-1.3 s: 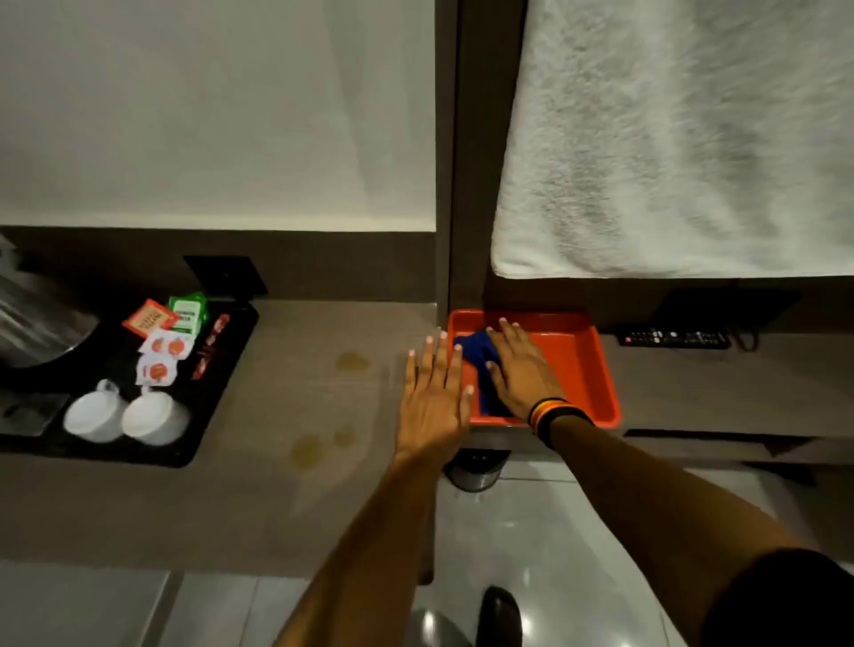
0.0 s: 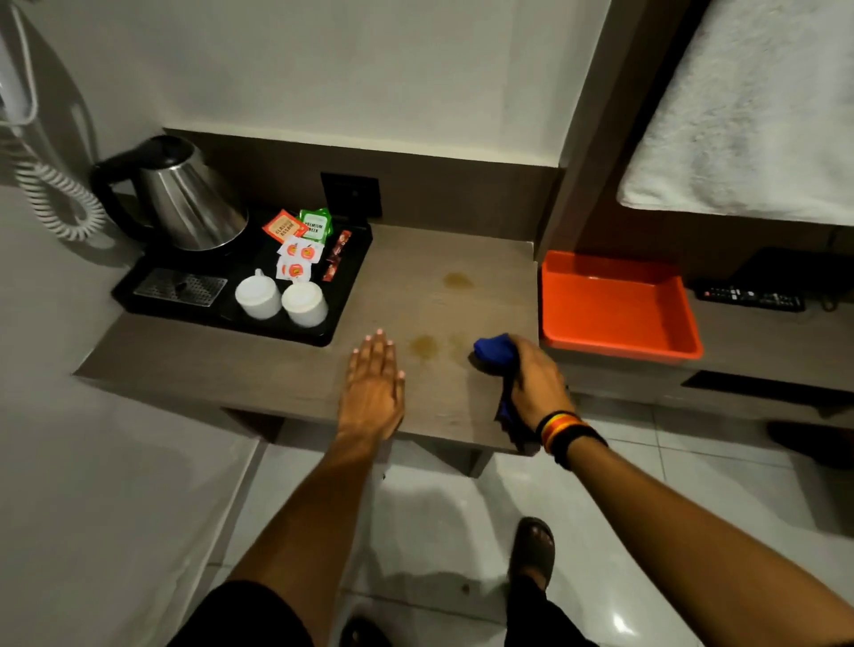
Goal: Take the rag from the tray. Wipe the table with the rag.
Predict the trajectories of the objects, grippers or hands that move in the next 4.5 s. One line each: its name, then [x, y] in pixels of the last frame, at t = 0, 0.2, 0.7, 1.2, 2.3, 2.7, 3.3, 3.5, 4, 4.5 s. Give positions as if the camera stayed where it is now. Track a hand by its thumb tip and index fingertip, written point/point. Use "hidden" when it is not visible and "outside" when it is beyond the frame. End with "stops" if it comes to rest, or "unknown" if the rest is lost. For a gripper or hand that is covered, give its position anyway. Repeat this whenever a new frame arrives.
blue rag: [504, 380] [490, 381] [482, 383] [471, 362] [454, 347] [444, 380] [472, 347] [459, 316] [473, 300] [454, 294]
left hand: [402, 370]/[387, 337] [379, 392]/[360, 359] [376, 396]/[361, 371] [380, 394]/[359, 360] [381, 391]/[360, 359] [369, 390]/[353, 358] [384, 369]/[368, 340] [385, 363]/[367, 334] [381, 353]/[368, 324] [380, 354]/[368, 326]
right hand: [519, 376]/[507, 340] [482, 399]/[494, 367] [484, 395]/[476, 368] [462, 369]/[460, 344] [449, 352]/[441, 329] [440, 394]/[423, 373] [466, 353]/[458, 330] [448, 316]/[443, 297] [460, 302]/[458, 285] [445, 294]/[445, 279]

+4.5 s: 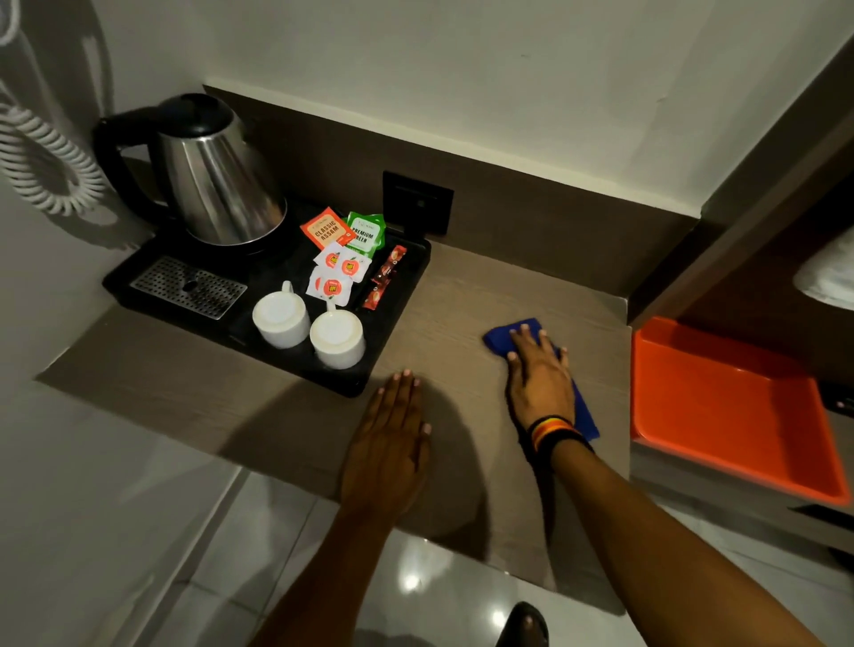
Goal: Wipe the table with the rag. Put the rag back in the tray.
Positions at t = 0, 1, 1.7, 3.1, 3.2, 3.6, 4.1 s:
blue rag: [527, 355] [543, 350] [476, 437] [615, 535] [669, 499] [721, 404] [658, 381]
left hand: [425, 425]/[414, 381] [420, 423]/[410, 381] [407, 424]/[404, 381] [479, 447]/[479, 383] [518, 434]/[518, 369] [623, 393]/[614, 341] [623, 367]/[616, 327]
right hand: [517, 355]/[516, 332] [528, 347]/[530, 325] [467, 450]/[451, 419] [629, 502]/[619, 463] [687, 467]/[678, 432] [738, 371]/[734, 349] [657, 383]/[674, 361]

